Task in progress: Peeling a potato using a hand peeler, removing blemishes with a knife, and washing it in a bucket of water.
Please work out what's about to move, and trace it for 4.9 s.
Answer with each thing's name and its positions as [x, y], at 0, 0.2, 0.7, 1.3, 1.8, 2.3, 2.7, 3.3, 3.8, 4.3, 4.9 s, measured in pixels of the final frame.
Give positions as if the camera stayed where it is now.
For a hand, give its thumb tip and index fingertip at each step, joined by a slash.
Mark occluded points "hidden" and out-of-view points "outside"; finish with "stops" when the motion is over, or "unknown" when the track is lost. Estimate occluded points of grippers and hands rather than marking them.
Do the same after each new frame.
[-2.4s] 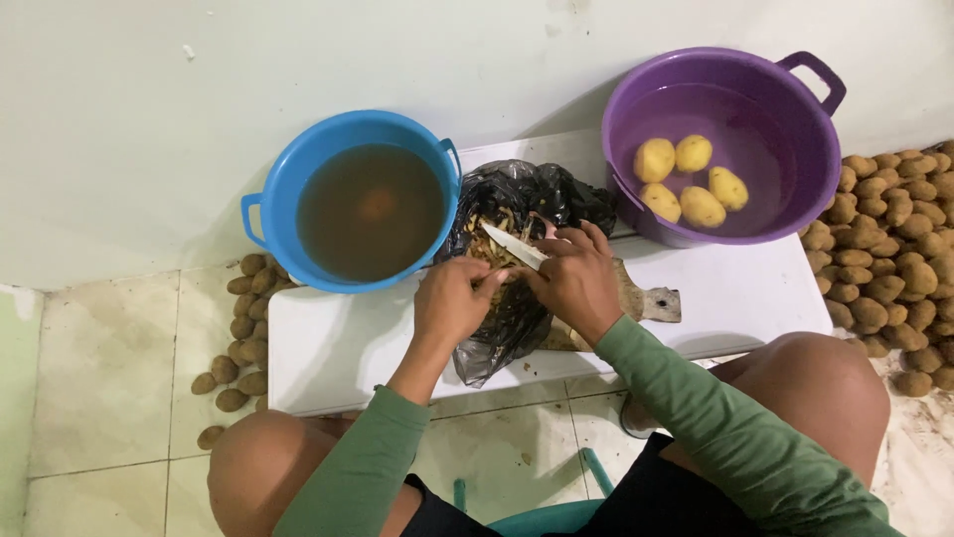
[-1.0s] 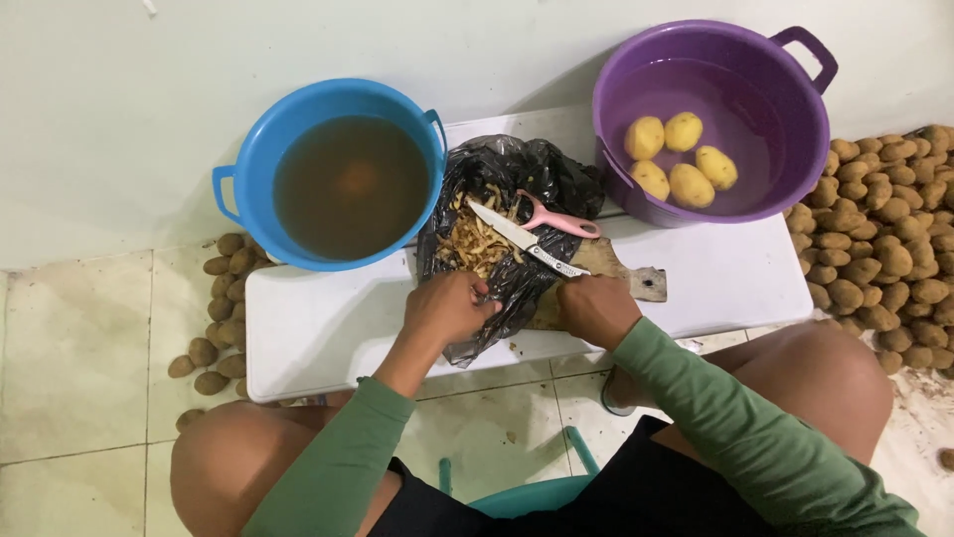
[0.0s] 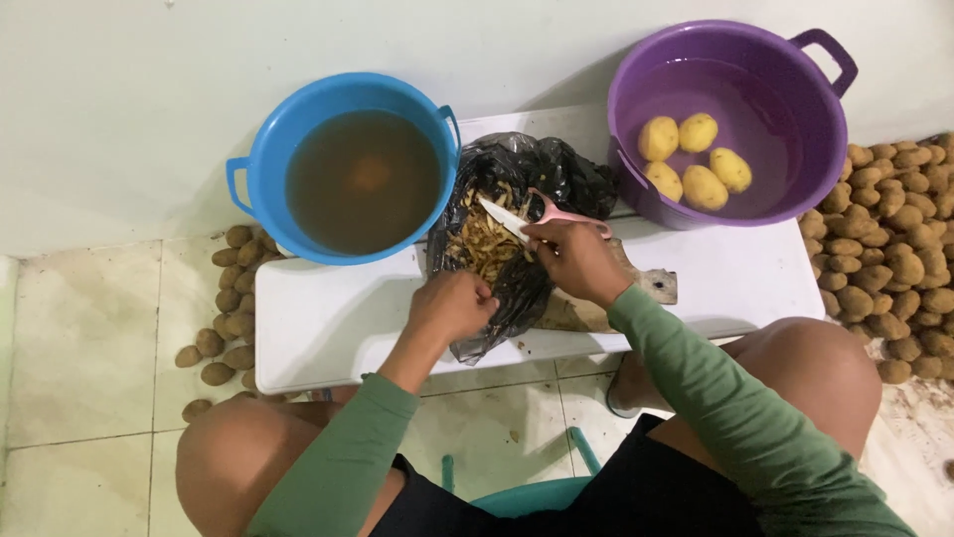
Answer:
black plastic bag of peels: [504, 233] [504, 233] [506, 226] [507, 228] [489, 246] stops
kitchen knife: [534, 237] [534, 237] [537, 241] [549, 227] [549, 272] [543, 276] hidden hidden hidden hidden hidden
unpeeled brown potato: [370, 175] [370, 175] [370, 175] [370, 175] [370, 175] [362, 198] [367, 183] [399, 193] [387, 188] [393, 180] [386, 192]
left hand: [494, 304]/[487, 300] [497, 311]/[487, 307] [514, 310]/[511, 317] [516, 308]/[508, 294] [357, 198]/[355, 162] [343, 215]/[341, 214] [342, 197]/[346, 187] [383, 217]/[380, 198] [375, 197]/[368, 184] [373, 182]/[365, 163] [354, 180]/[355, 179]
right hand: [538, 245]/[527, 238] [532, 233]/[532, 227] [555, 265]/[561, 256] [565, 255]/[560, 220] [559, 278]/[550, 251] [393, 170]/[375, 154] [370, 222]/[354, 167] [409, 197]/[421, 200] [362, 190]/[384, 197] [384, 159]/[392, 185] [377, 182]/[398, 185]

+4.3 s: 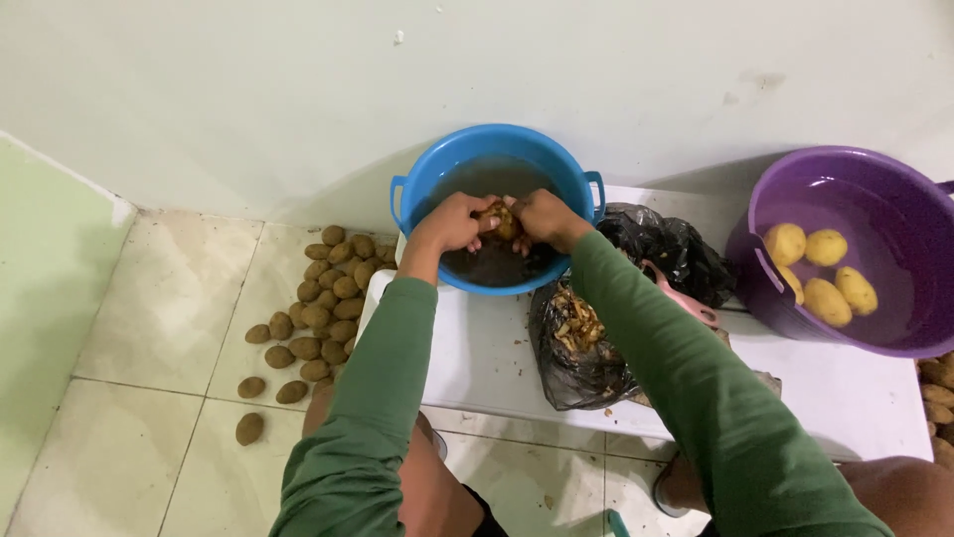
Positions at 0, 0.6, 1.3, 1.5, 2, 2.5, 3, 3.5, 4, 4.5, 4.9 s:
left hand: [497, 221]/[489, 201] [481, 216]/[476, 214] [492, 188]/[477, 210] [494, 185]/[478, 210] [505, 182]/[478, 210] [494, 175]/[474, 203] [497, 213]/[488, 207] [515, 200]/[484, 212] [487, 171]/[481, 182] [480, 159]/[490, 182] [486, 155]/[496, 195]
right hand: [510, 203]/[509, 226] [493, 220]/[510, 227] [499, 214]/[510, 221] [499, 220]/[501, 224] [493, 213]/[509, 220] [490, 211]/[513, 223] [503, 197]/[502, 202] [494, 232]/[502, 223] [497, 196]/[496, 227] [498, 179]/[491, 208] [487, 220]/[483, 221]

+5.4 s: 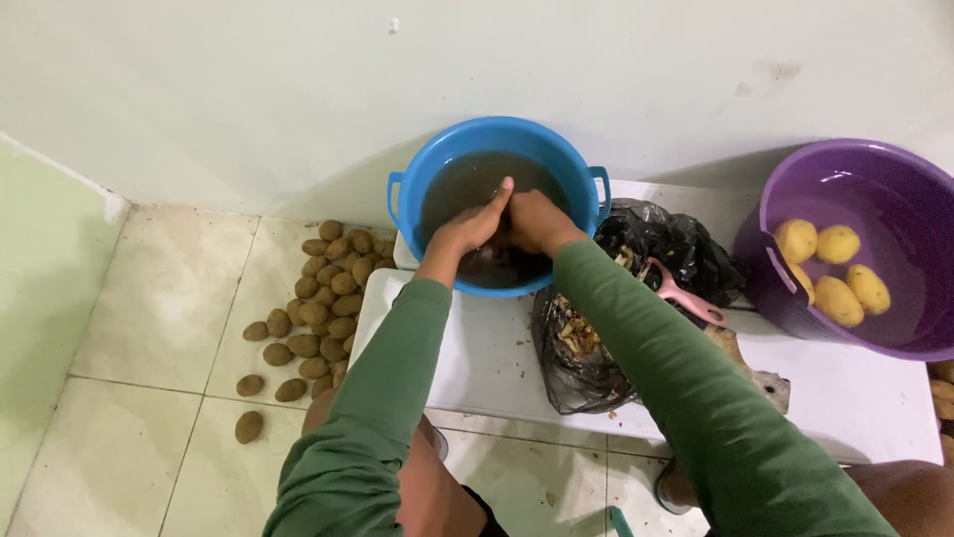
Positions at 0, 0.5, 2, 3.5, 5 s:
unpeeled brown potato: [499, 234] [495, 229] [500, 217] stops
left hand: [516, 175]/[498, 207] [496, 165]/[491, 199] [492, 175]/[486, 199] [508, 210]/[502, 194] [503, 195]/[505, 198]
right hand: [496, 237]/[511, 228] [487, 236]/[491, 220] [505, 217]/[516, 226] [498, 198]/[515, 224] [508, 189]/[511, 210]

